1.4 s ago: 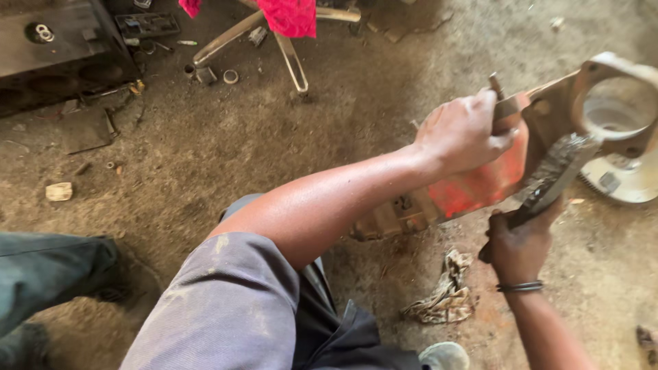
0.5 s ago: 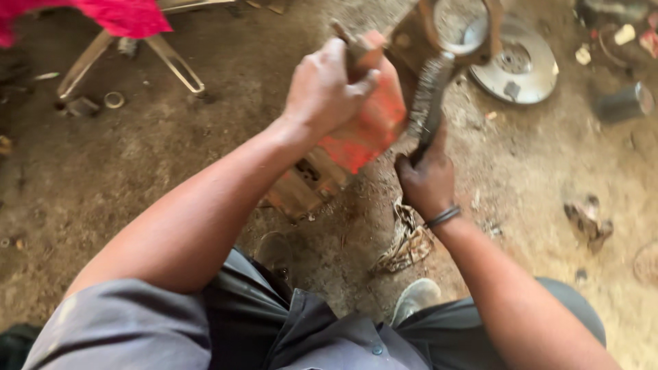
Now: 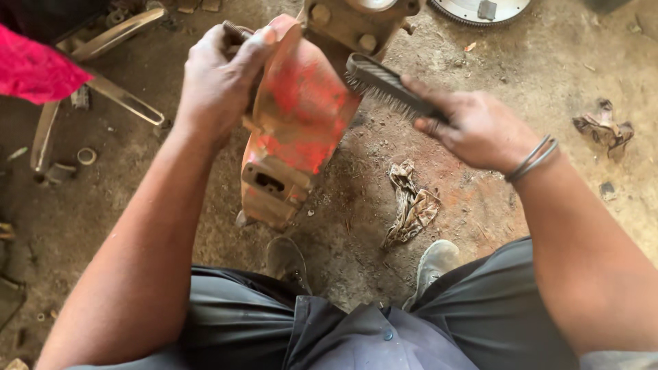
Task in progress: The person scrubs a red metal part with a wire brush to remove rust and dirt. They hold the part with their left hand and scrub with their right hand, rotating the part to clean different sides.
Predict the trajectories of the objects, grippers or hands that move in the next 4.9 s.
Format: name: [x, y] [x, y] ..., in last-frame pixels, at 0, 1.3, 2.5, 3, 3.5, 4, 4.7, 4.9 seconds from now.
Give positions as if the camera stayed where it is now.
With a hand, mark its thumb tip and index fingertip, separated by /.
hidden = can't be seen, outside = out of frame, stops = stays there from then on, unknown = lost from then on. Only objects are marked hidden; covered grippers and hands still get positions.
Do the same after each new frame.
red metal housing with ring bracket: [303, 103] [323, 111] [329, 107] [324, 110] [329, 108] [323, 106] stops
black-handled wire brush: [403, 95] [385, 86] [392, 86] [433, 105] [389, 80] [402, 99] [415, 101] [376, 78]
left hand: [268, 35]/[257, 53] [295, 32]/[270, 43] [299, 37]/[277, 43] [297, 30]/[276, 39] [296, 35]/[274, 32] [296, 35]/[273, 36] [299, 32]/[271, 41] [295, 32]/[269, 42]
right hand: [411, 121]/[403, 80] [403, 106]/[394, 80] [401, 101]/[395, 70] [452, 128]/[448, 99] [387, 122]/[372, 86] [412, 135]/[419, 79] [439, 111]/[456, 125] [393, 91]/[410, 112]

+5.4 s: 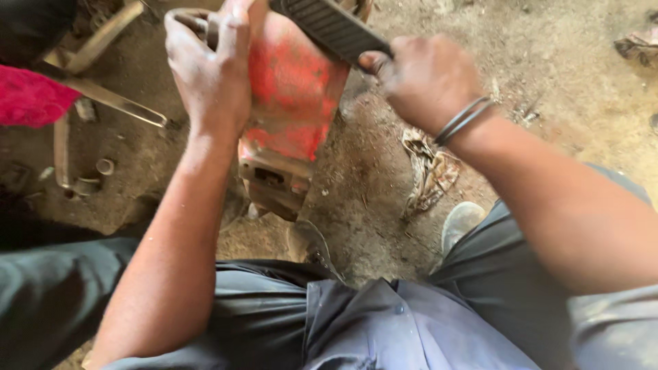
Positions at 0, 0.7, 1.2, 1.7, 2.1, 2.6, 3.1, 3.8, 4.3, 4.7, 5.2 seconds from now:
black-handled wire brush: [347, 35] [353, 41] [421, 48] [370, 56] [382, 59] [411, 73] [407, 88] [397, 73] [515, 3] [448, 73] [450, 38]
left hand: [236, 10]/[214, 28] [236, 9]/[215, 23] [232, 20]/[216, 34] [233, 14]/[215, 28] [242, 21]/[217, 34] [241, 21]/[217, 31] [243, 23]/[218, 34] [246, 17]/[222, 21] [244, 18]/[215, 29] [247, 26]/[220, 30] [249, 26]/[222, 29]
right hand: [364, 59]/[401, 75] [369, 56]/[404, 76] [443, 79]/[468, 75] [398, 76]/[428, 90] [402, 77]/[423, 85] [428, 86]/[441, 98] [440, 97]/[410, 53] [390, 79]/[386, 66] outside [431, 85]/[416, 64] [455, 77]/[466, 11]

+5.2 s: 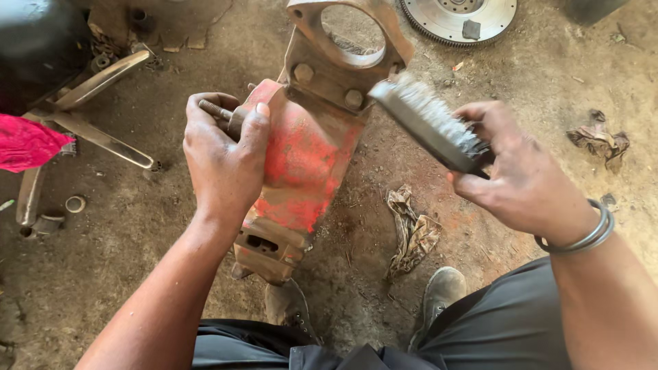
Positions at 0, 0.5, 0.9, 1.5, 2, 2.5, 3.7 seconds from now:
red metal housing with ring bracket: [305, 156] [299, 158] [299, 160] [300, 160] [297, 160] [286, 159] [284, 161]
black-handled wire brush: [444, 139] [380, 159] [403, 144] [406, 151] [377, 144] [350, 126] [358, 131]
left hand: [260, 108]/[233, 105] [256, 103]/[227, 105] [259, 102]/[229, 105] [259, 102]/[232, 106] [255, 100]/[227, 103] [242, 95]/[225, 106] [254, 96]/[236, 111]
right hand: [449, 173]/[459, 118] [379, 158]/[374, 124] [417, 176]/[406, 136] [417, 182]/[404, 138] [396, 171]/[382, 124] [368, 154]/[360, 117] [385, 166]/[369, 122]

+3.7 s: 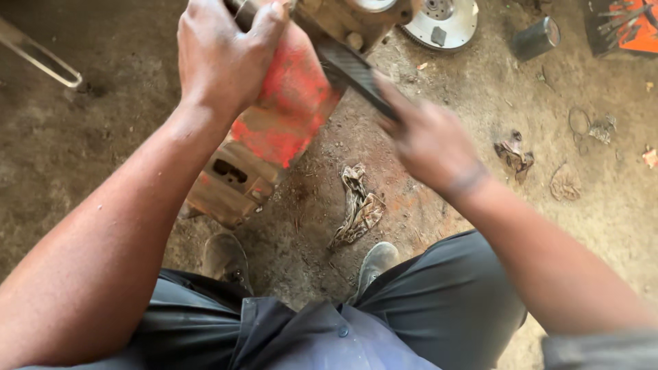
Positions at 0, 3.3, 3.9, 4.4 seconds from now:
black-handled wire brush: [365, 82] [349, 57] [415, 122] [372, 86]
left hand: [276, 9]/[246, 25] [277, 3]/[243, 16] [272, 4]/[228, 7] [269, 4]/outside
right hand: [383, 123]/[380, 74] [383, 104]/[354, 46] [429, 166]/[439, 96] [393, 119]/[399, 127]

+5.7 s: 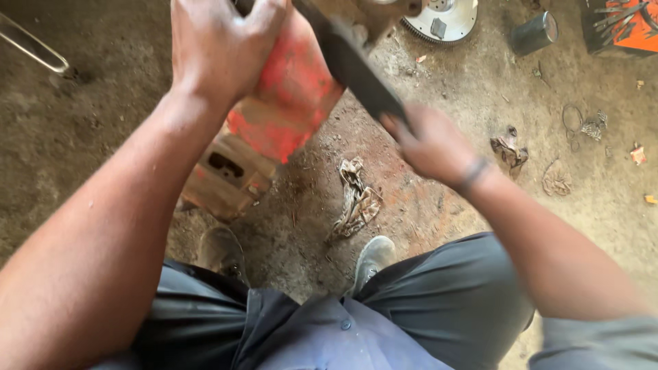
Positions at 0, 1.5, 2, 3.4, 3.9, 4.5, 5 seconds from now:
red metal housing with ring bracket: [288, 90] [294, 82] [298, 82] [313, 92] [309, 84] [319, 78] [330, 80]
black-handled wire brush: [365, 82] [364, 61] [367, 74] [368, 65] [356, 60] [416, 91] [414, 99]
left hand: outside outside outside/[255, 2] outside/[256, 8] outside [283, 2]/outside outside
right hand: [388, 117]/[400, 130] [375, 92]/[384, 103] [385, 111]/[394, 128] [395, 109]/[410, 117] [381, 106]/[389, 113] [424, 130]/[429, 140] [423, 137]/[429, 132]

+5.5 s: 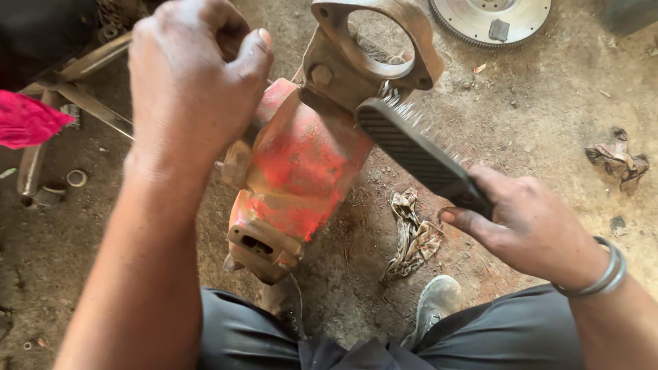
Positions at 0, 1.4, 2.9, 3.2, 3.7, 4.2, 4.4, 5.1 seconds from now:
black-handled wire brush: [430, 162] [423, 170] [352, 118] [398, 147] [398, 157] [413, 175] [364, 127] [409, 181]
left hand: [263, 42]/[242, 40] [241, 69]/[256, 64] [243, 67]/[213, 56] [249, 71]/[226, 63] [241, 81]/[234, 80] [239, 82]/[235, 79] [241, 77]/[236, 78] [237, 84]/[226, 85]
right hand: [438, 216]/[459, 198] [457, 209]/[467, 188] [379, 156]/[387, 149] [429, 183]/[430, 167] [428, 189]/[436, 181] [436, 201]/[447, 191] [402, 170]/[415, 162] [430, 215]/[435, 202]

